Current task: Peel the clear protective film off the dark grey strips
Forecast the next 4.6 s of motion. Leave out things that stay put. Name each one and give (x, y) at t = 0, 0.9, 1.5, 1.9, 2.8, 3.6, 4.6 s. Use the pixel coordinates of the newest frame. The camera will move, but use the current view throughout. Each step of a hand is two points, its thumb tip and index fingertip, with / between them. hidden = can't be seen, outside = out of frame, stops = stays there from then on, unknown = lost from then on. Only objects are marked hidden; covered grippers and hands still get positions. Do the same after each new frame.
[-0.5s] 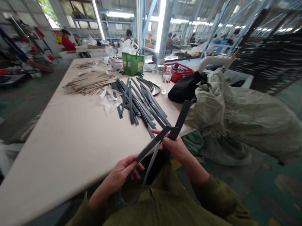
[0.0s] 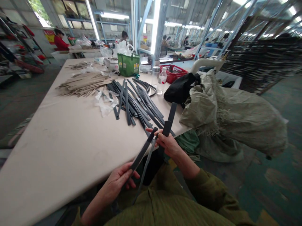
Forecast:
dark grey strip: (127, 179) (104, 201) hidden hidden hidden hidden hidden
dark grey strip: (172, 114) (166, 123) (160, 120) (156, 119) (143, 128) (120, 129) (137, 132)
dark grey strip: (167, 129) hidden hidden (153, 132) (142, 132) (122, 134) hidden
clear plastic film sleeve: hidden hidden hidden hidden (105, 103) (119, 155) (120, 149)
left hand: (135, 170)/(138, 169) (98, 205)/(104, 201) unknown
right hand: (159, 134)/(155, 136) (152, 127)/(153, 129) unknown

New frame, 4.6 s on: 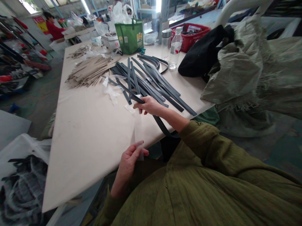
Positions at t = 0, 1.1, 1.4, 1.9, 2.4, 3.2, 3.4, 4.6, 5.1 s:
dark grey strip: (153, 116) (150, 130) (150, 136) (150, 137) (159, 144) (171, 150) (169, 146) (173, 143) (161, 133)
dark grey strip: hidden (151, 136) (153, 144) (165, 145) (177, 146) (202, 158) hidden hidden (184, 144)
clear plastic film sleeve: (139, 133) (128, 112) (134, 118) (139, 118) (127, 120) (128, 118) (131, 116) (134, 122) (111, 98)
left hand: (141, 147)/(143, 143) (122, 117)/(126, 121) (128, 116)/(131, 119) (144, 125)/(144, 128) (144, 137)/(145, 137) (169, 146)/(169, 146) (175, 147)/(175, 147) (175, 140)/(174, 142) (149, 122)/(146, 123)
right hand: (134, 106)/(134, 109) (150, 137)/(154, 154) (151, 148)/(157, 160) (148, 144)/(150, 156) (169, 146)/(170, 156) (194, 158)/(195, 169) (190, 155)/(193, 165) (193, 152)/(190, 160) (180, 143)/(180, 151)

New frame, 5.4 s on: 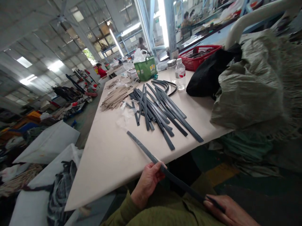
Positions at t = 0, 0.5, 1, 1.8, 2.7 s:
dark grey strip: (168, 173) (165, 172) (169, 176) (171, 187) (167, 208)
dark grey strip: (215, 204) (216, 192) (217, 179) (223, 204) (214, 155)
clear plastic film sleeve: (137, 141) (136, 143) (142, 144) (156, 169) (167, 208)
left hand: (160, 163)/(162, 166) (166, 170)/(169, 171) (163, 165)/(165, 166) (131, 142)/(137, 139) (173, 179)/(177, 173)
right hand: (200, 200)/(210, 214) (195, 191)/(202, 204) (200, 172)/(194, 167) (208, 207)/(198, 207) (200, 151)/(192, 151)

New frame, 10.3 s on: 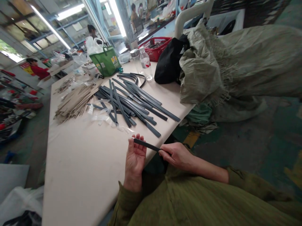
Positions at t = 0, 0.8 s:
left hand: (130, 138)/(133, 137) (149, 149)/(149, 146)
right hand: (159, 151)/(165, 158) (164, 155)/(155, 144)

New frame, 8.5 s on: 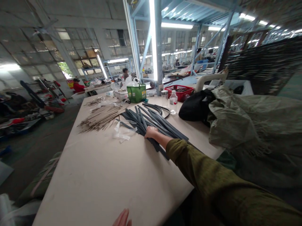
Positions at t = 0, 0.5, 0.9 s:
bunch of dark grey strips: (147, 131) (154, 131) (160, 135)
right hand: (145, 134)/(147, 132) (153, 128)/(152, 132) (158, 135)/(159, 137)

